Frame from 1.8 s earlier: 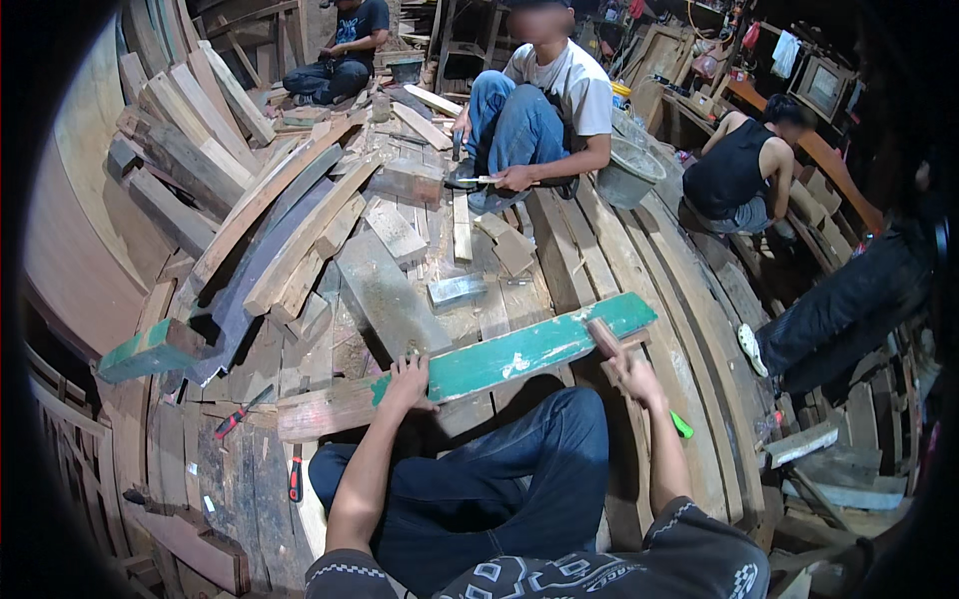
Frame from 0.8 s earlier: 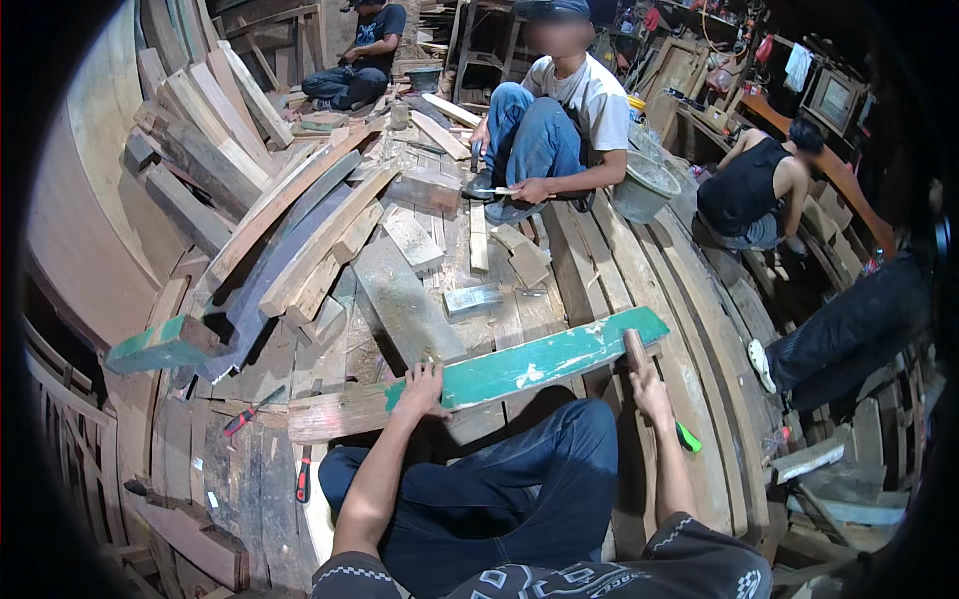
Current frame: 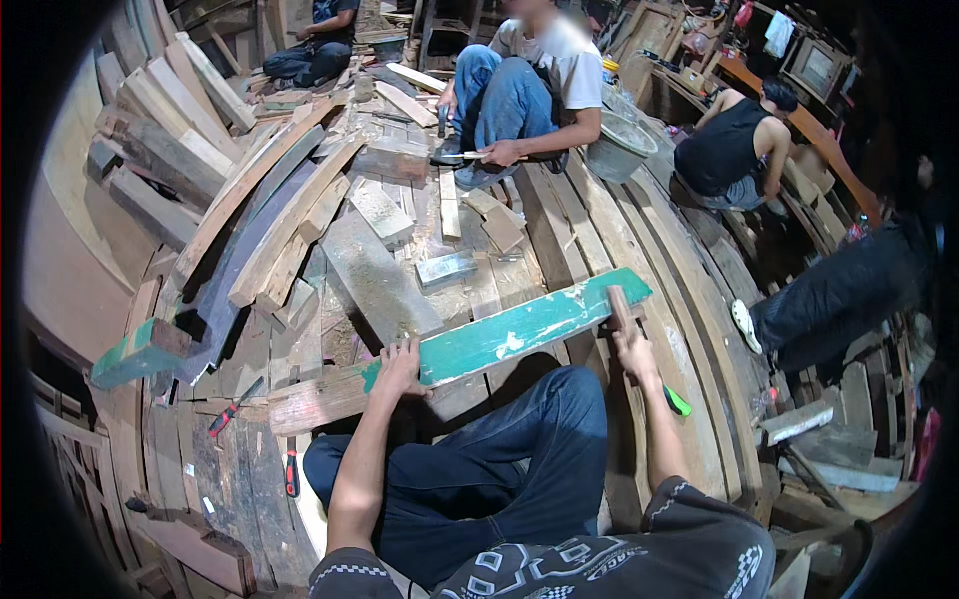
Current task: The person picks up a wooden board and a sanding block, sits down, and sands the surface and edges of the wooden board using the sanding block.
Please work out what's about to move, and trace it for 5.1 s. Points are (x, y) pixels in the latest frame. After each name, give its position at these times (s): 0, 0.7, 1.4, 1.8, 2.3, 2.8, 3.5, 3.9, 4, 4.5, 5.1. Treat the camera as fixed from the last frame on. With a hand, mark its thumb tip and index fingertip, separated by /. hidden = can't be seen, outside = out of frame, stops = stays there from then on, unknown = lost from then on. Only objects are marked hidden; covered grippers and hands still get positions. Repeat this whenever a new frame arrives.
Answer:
wooden sanding block: (620, 313) (616, 306) (629, 303) (602, 319) (641, 301) (640, 300) (602, 297) (622, 291) (584, 307) (601, 294) (581, 305)
right hand: (612, 334)/(624, 337) (615, 329)/(629, 332) (627, 324)/(638, 328) (617, 329)/(630, 323) (628, 319)/(638, 330) (638, 314)/(651, 296) (612, 313)/(613, 287) (615, 310)/(623, 286) (599, 323)/(597, 292) (596, 313)/(603, 286) (593, 323)/(594, 294)

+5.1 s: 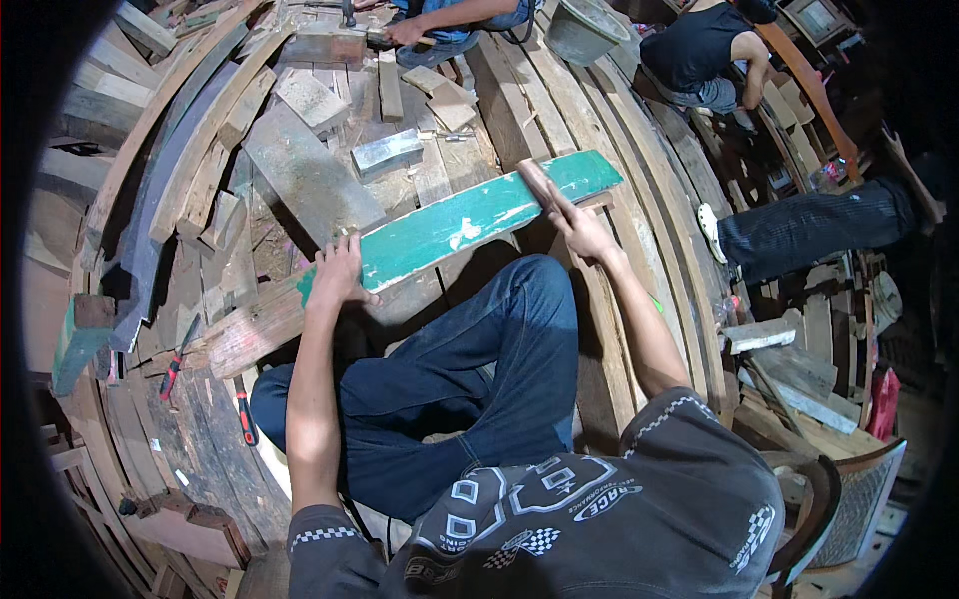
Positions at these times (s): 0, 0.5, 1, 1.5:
wooden sanding block: (545, 190) (568, 178) (546, 186) (535, 201)

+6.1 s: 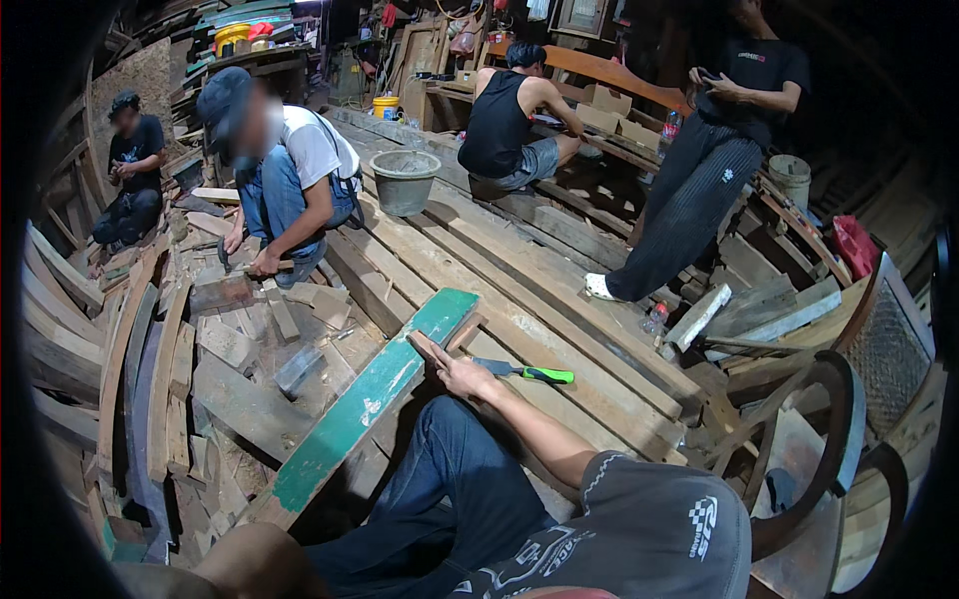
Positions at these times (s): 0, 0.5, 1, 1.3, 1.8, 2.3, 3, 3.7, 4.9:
green-painted wooden board: (357, 410) (357, 410) (357, 410) (357, 410) (350, 423) (343, 426) (359, 413) (327, 431) (358, 416)
wooden sanding block: (432, 353) (432, 357) (432, 353) (441, 360) (462, 325) (465, 322) (465, 325) (437, 330) (467, 328)
right hand: (441, 375)/(436, 341) (443, 377)/(437, 344) (455, 372)/(447, 339) (463, 371)/(450, 340) (468, 353)/(461, 324) (476, 340)/(471, 314) (472, 353)/(472, 315) (442, 357)/(441, 318) (472, 355)/(474, 315)

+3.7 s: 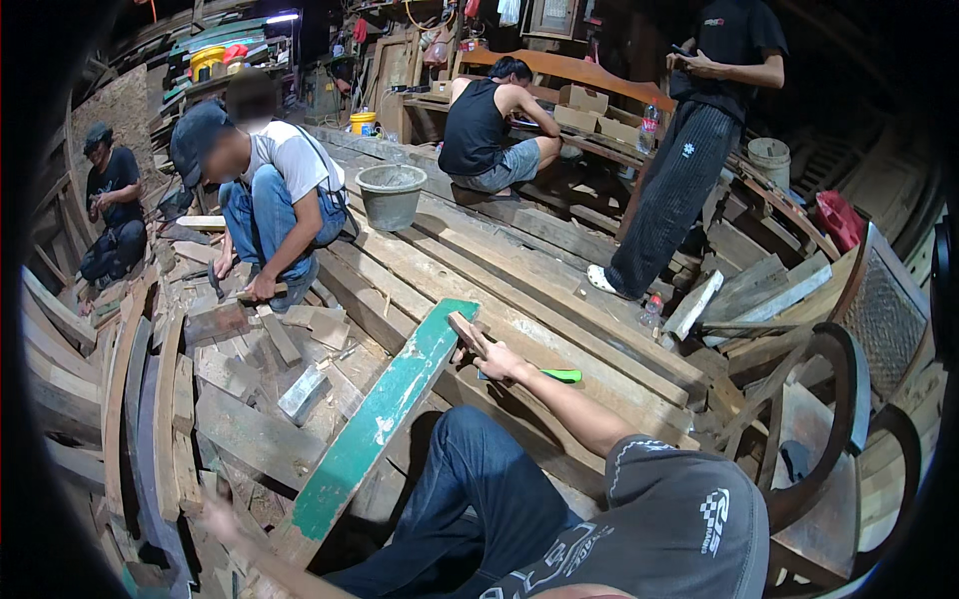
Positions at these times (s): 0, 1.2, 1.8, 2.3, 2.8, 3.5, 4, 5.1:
green-painted wooden board: (363, 437) (393, 422) (392, 420) (390, 418) (388, 430) (376, 442) (384, 442) (391, 431)
wooden sanding block: (469, 335) (499, 332) (495, 334) (492, 331) (467, 357) (461, 346) (474, 341) (479, 338)
left hand: (216, 491)/(197, 481) (342, 439)/(337, 434) (340, 442)/(338, 439) (339, 440)/(337, 437) (341, 443)/(338, 442) (368, 468)/(335, 448) (376, 491)/(338, 452) (374, 492)/(333, 451)
right hand: (475, 362)/(473, 323) (504, 359)/(505, 319) (496, 362)/(501, 319) (494, 360)/(499, 320) (480, 375)/(467, 349) (483, 357)/(467, 333) (488, 355)/(479, 327) (491, 358)/(480, 328)

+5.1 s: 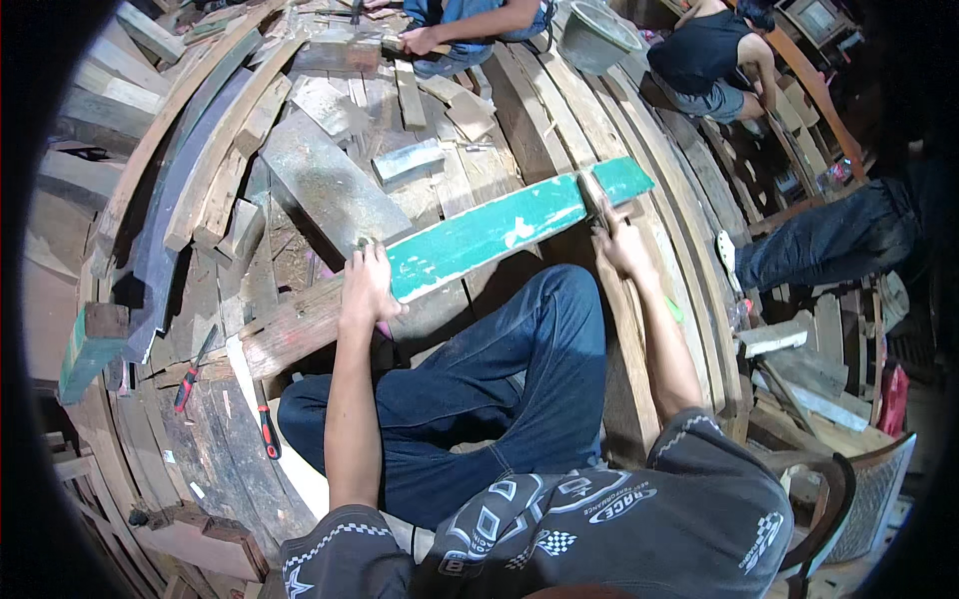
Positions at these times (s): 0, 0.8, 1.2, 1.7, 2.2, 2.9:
green-painted wooden board: (454, 249) (448, 253) (446, 240) (442, 245) (442, 239) (433, 240)
wooden sanding block: (598, 202) (536, 225) (456, 254) stops
left hand: (399, 309)/(374, 243) (398, 314)/(370, 248) (430, 280)/(428, 243) (426, 276)/(423, 251) (429, 277)/(425, 250) (421, 277)/(418, 253)
right hand: (598, 229)/(605, 194) (567, 254)/(548, 214) (502, 262)/(472, 216) (526, 172)/(519, 163) (523, 174)/(518, 164) (496, 149)/(489, 136)

